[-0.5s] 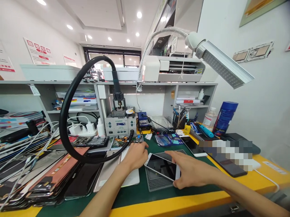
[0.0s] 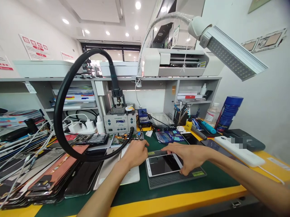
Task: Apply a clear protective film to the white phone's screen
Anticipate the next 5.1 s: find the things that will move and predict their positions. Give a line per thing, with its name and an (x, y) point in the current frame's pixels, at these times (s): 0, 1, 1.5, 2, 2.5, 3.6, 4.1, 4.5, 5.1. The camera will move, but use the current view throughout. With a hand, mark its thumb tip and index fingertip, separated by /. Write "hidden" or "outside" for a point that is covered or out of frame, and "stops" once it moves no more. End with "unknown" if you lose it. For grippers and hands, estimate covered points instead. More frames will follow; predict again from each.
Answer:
white cleaning cloth: hidden (179, 160) (163, 173) (167, 170) (178, 167) (167, 169) (177, 164) (171, 155) (149, 159)
left hand: (143, 148)/(148, 147) (144, 149)/(149, 148) (145, 150)/(150, 148) (145, 151)/(149, 148) (146, 151)/(150, 148) (144, 150)/(149, 149) (145, 151)/(150, 151) (160, 189)/(157, 153) (151, 186)/(153, 147)
right hand: (186, 175)/(163, 151) (182, 159)/(184, 165) (174, 179)/(166, 180) (179, 176)/(168, 177) (190, 177)/(176, 168) (177, 183)/(166, 168) (192, 175)/(177, 166) (184, 166)/(175, 162) (156, 172)/(151, 163)

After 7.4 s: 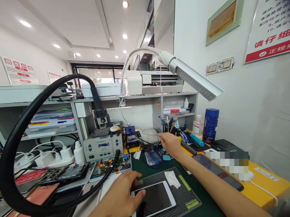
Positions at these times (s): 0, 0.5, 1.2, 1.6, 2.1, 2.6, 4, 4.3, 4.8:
clear screen protector: (150, 136) (155, 130) (132, 160) (131, 155) (138, 157) (140, 157) (139, 146) (144, 147) (149, 150)
translucent film backing sheet: hidden hidden hidden hidden hidden hidden (125, 150) (110, 154) (95, 161)
left hand: (142, 190)/(143, 178) (143, 184)/(142, 177) (116, 154)/(128, 152) (122, 154)/(124, 154) (134, 159)/(134, 157) (137, 162)/(140, 163) (122, 156)/(121, 162) (112, 152)/(111, 156) (99, 157)/(98, 159)
right hand: (157, 139)/(157, 136) (165, 127)/(166, 127) (154, 162)/(146, 161) (147, 175)/(142, 168) (143, 173)/(142, 156) (143, 172)/(143, 151) (149, 162)/(142, 150) (150, 161)/(143, 146) (155, 161)/(145, 145)

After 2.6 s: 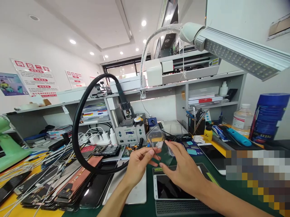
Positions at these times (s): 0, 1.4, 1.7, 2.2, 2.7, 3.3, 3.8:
clear screen protector: (160, 146) (159, 136) (164, 138) (169, 141) (173, 144) (173, 155) (171, 173)
translucent film backing sheet: hidden (146, 139) (134, 140) (124, 145) (125, 156) (131, 156) hidden
left hand: (156, 150)/(160, 152) (143, 143)/(143, 148) (135, 139)/(135, 142) (126, 142)/(126, 143) (122, 155)/(124, 165) (127, 150)/(126, 158) (154, 192)/(159, 164)
right hand: (164, 161)/(164, 142) (169, 153)/(162, 140) (170, 152)/(164, 137) (175, 152)/(166, 137) (174, 156)/(165, 138) (180, 175)/(167, 139) (190, 195)/(165, 151)

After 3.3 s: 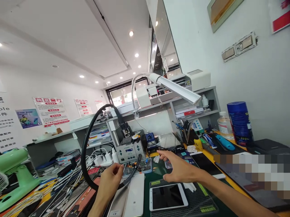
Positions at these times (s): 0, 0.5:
clear screen protector: (160, 165) (160, 181)
left hand: (124, 165)/(124, 173) (147, 200)/(151, 175)
right hand: (165, 180)/(157, 152) (173, 197)/(155, 162)

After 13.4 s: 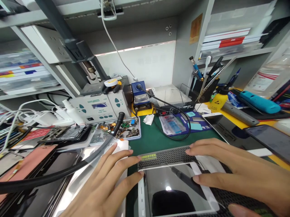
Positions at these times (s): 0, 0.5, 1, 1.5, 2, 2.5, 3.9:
left hand: (130, 210)/(143, 174) outside/(138, 178) (120, 216)/(141, 190) (124, 207)/(146, 188) outside/(150, 186) outside/(167, 183) outside/(175, 185)

